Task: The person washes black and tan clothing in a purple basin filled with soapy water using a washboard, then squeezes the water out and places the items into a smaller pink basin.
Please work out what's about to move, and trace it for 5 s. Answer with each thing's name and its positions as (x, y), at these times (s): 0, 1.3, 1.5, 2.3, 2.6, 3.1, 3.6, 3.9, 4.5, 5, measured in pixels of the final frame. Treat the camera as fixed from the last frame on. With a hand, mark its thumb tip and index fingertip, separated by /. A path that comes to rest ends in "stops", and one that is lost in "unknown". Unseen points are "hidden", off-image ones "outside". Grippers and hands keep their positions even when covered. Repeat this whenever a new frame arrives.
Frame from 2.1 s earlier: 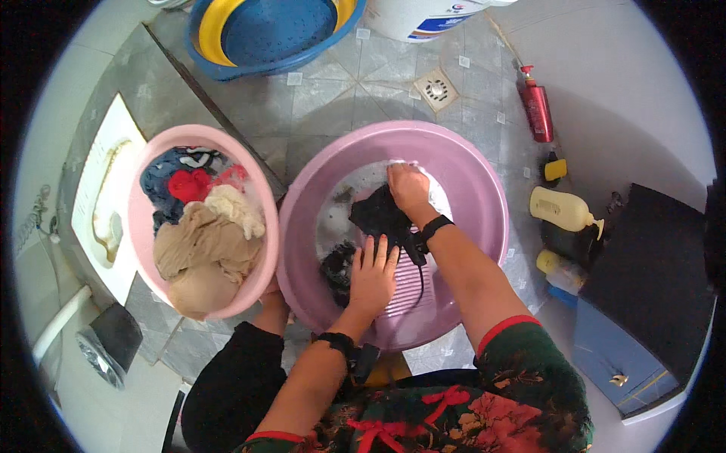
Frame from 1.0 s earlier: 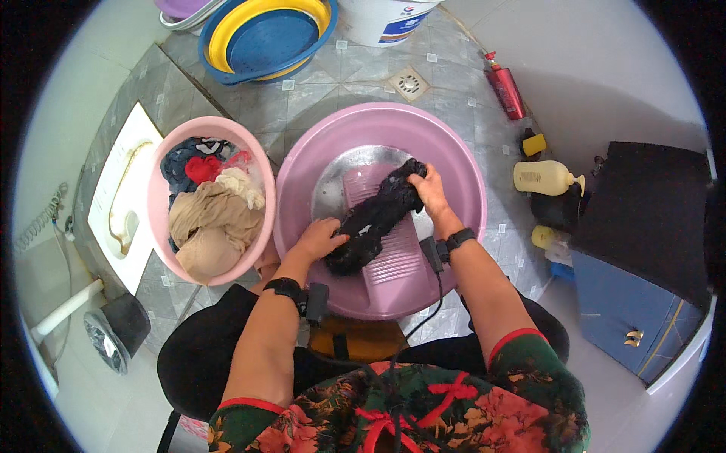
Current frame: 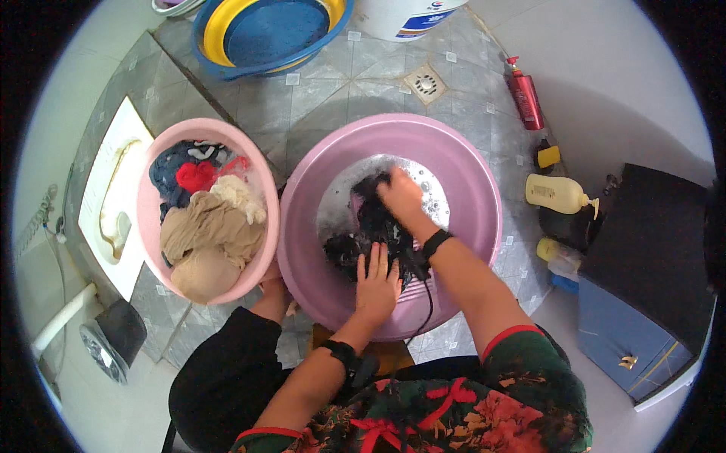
black garment with white stripe: (374, 224) (359, 252) (385, 225) (364, 247) (384, 224) (405, 225) (386, 236) (365, 250) (376, 255) (380, 246)
left hand: (401, 282)/(399, 262) (407, 287)/(408, 270) (411, 283)/(413, 267) (408, 286)/(407, 272) (419, 285)/(411, 263) (379, 263)/(372, 247) (381, 270)/(364, 239) (391, 276)/(372, 249) (392, 274)/(364, 247) (393, 277)/(385, 253)
right hand: (384, 188)/(394, 179) (378, 245)/(372, 232) (385, 180)/(387, 167) (383, 248)/(379, 240) (397, 180)/(405, 165) (452, 191)/(444, 192) (407, 191)/(421, 185) (375, 253)/(378, 243) (370, 218)/(375, 211) (372, 217)/(377, 209)

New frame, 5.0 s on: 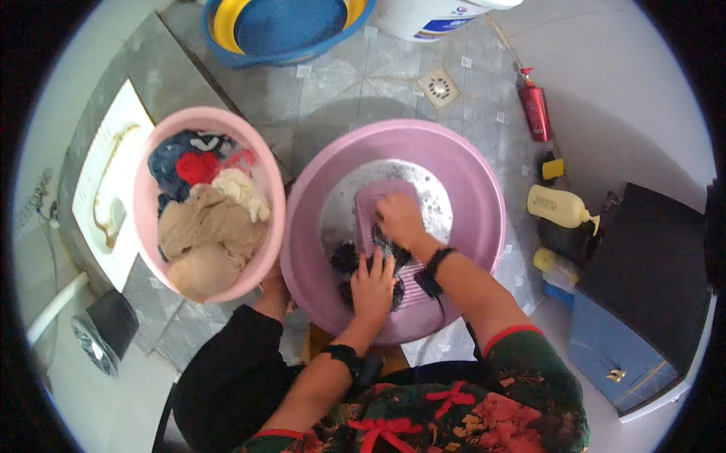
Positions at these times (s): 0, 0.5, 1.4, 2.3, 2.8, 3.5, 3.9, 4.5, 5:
black garment with white stripe: (381, 249) (376, 250) (372, 249) (396, 222) (370, 232) (385, 225) (404, 185) (400, 193) (416, 194)
left hand: (393, 280)/(386, 256) (393, 278)/(391, 258) (390, 278)/(384, 255) (384, 255)/(361, 212) (387, 271)/(365, 243) (390, 270)/(373, 241) (371, 222)/(380, 202) (395, 226)/(398, 192) (393, 174)/(389, 155)
right hand: (375, 219)/(380, 211) (378, 235)/(382, 228) (381, 248)/(387, 241) (435, 173)/(446, 162) (372, 224)/(382, 196) (388, 178)/(401, 158) (449, 216)/(461, 198) (418, 213)/(426, 198) (432, 199)/(424, 194)

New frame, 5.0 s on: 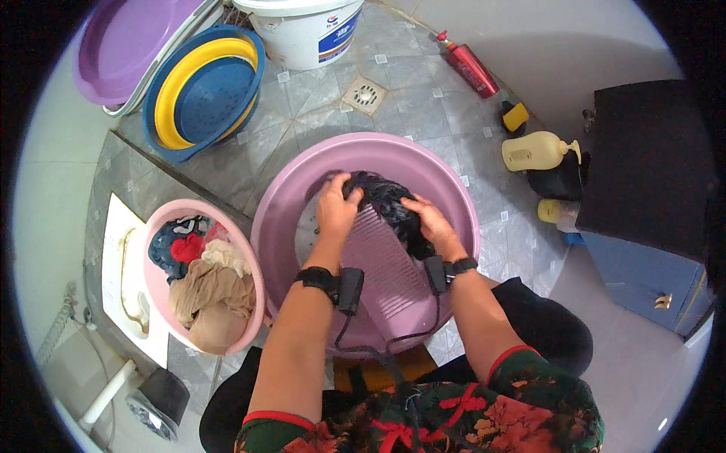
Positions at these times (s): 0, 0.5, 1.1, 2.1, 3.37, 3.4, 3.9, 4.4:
black garment with white stripe: (386, 202) (388, 195) (395, 221) (369, 251) (362, 265) (361, 258) (366, 260) (362, 233)
left hand: (356, 192)/(345, 176) (359, 239)/(351, 225) (381, 260)/(360, 224) (363, 228)/(354, 223) (376, 278)/(371, 277) (373, 268)/(368, 267) (363, 255)/(360, 266) (351, 216)/(341, 207)
right hand: (402, 201)/(397, 198) (411, 213)/(415, 201) (416, 196)/(406, 189) (364, 231)/(369, 224) (375, 259)/(382, 259) (373, 249)/(380, 250) (374, 257)/(378, 254) (356, 210)/(364, 201)

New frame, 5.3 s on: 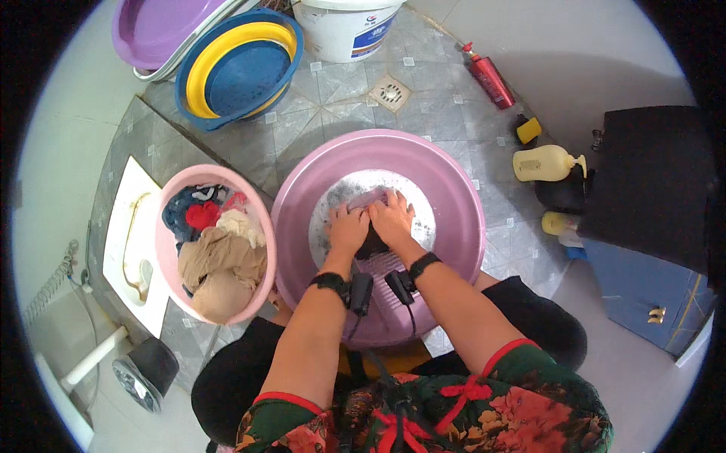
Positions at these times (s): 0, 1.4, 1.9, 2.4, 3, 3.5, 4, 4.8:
black garment with white stripe: (371, 238) (378, 257) (372, 258) (385, 270) (393, 259) (368, 280) (382, 268) (395, 280)
left hand: (364, 212)/(359, 211) (374, 249)/(361, 237) (337, 253)/(335, 246) (366, 257)/(363, 254) (347, 245)/(358, 240) (336, 211)/(350, 215) (350, 201)/(360, 201) (382, 222)/(377, 203)
right hand: (373, 207)/(376, 204) (381, 236)/(387, 231) (399, 253)/(400, 247) (415, 236)/(410, 227) (448, 214)/(436, 213) (409, 264)/(414, 250) (425, 264)/(437, 269) (420, 258)/(413, 245)

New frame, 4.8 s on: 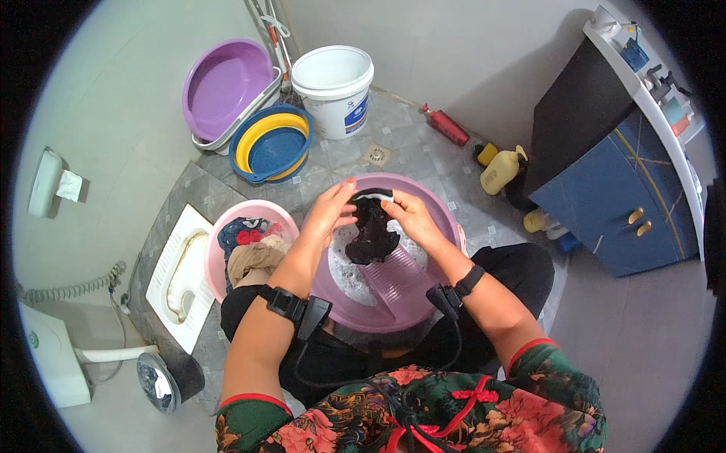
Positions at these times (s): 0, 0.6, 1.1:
left hand: (353, 187)/(354, 188) (378, 198)/(376, 191) (345, 186)/(338, 186)
right hand: (380, 207)/(377, 204) (384, 205)/(375, 196) (385, 220)/(395, 210)

